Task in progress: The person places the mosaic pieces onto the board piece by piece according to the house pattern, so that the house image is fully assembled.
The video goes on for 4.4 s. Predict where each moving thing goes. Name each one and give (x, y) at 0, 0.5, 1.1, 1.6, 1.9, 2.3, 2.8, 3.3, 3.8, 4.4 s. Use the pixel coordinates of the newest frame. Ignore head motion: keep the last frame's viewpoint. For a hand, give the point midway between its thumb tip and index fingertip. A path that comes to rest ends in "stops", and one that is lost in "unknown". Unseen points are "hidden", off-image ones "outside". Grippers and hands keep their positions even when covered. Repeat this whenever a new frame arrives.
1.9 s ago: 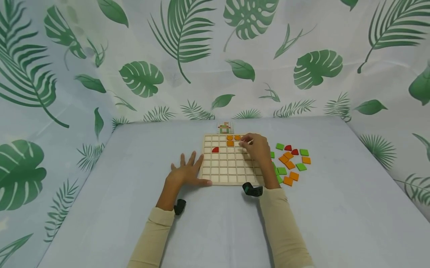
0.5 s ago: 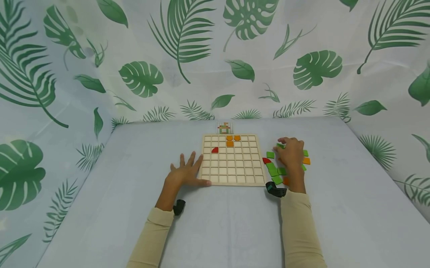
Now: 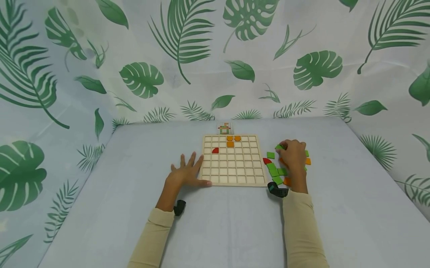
green square tile: (279, 147) (278, 147) (273, 145) (259, 145) (251, 146) (238, 149) (228, 149) (224, 149) stops
right hand: (286, 147) (286, 147) (280, 144) (266, 144) (257, 145) (244, 148) (233, 149) (230, 149) stops

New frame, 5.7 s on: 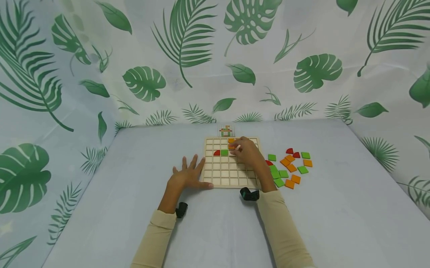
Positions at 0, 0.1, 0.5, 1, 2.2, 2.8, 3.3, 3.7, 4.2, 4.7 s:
green square tile: (272, 157) (272, 157) hidden hidden (272, 157) (272, 156) (269, 154) (264, 152) (255, 152) (243, 152)
right hand: (237, 149) (240, 149) (253, 147) (265, 148) (278, 156) (278, 157) (275, 155) (271, 153) (261, 152) (249, 152)

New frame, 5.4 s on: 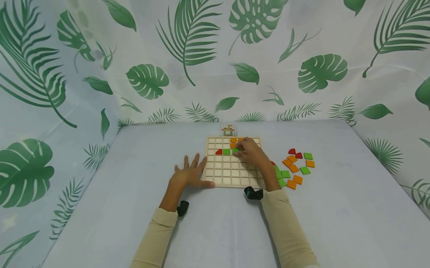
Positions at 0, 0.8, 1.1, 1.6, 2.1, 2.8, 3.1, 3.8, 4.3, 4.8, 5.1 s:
right hand: (242, 152) (240, 152) (241, 152) (241, 153) (242, 152) (258, 152) (266, 154) (275, 162) stops

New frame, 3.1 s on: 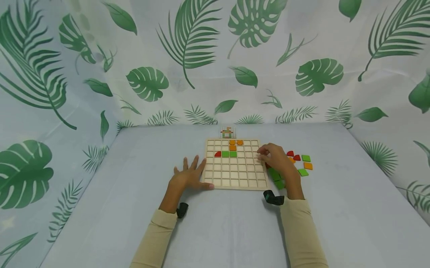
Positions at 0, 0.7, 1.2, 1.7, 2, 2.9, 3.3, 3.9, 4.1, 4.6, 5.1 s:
red quarter-circle tile: (268, 165) (268, 164) (267, 162) (267, 161) (268, 161) (264, 156) (255, 155) (243, 153) stops
right hand: (264, 156) (273, 164) (273, 163) (273, 162) (273, 163) (268, 158) (259, 156) (248, 155) stops

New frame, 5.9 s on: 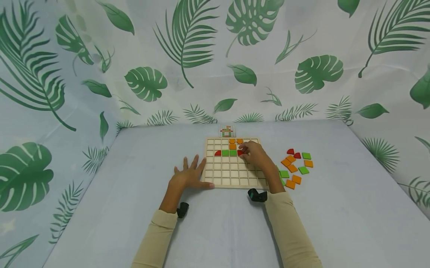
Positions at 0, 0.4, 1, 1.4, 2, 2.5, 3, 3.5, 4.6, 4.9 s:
right hand: (247, 152) (249, 151) (258, 151) (266, 151) (278, 151) (295, 151) (298, 151) (295, 151) stops

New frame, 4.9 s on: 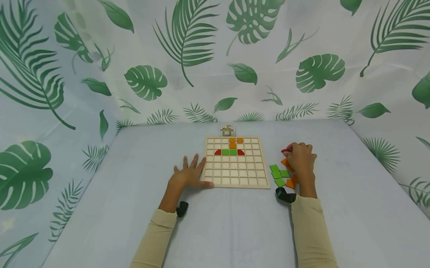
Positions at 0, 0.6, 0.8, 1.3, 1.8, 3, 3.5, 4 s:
red quarter-circle tile: (286, 150) (279, 147) (275, 147) (259, 146) (243, 148) (215, 155) (211, 157) (210, 158)
right hand: (294, 152) (287, 148) (284, 147) (266, 146) (251, 148) (221, 156) (217, 157) (217, 158)

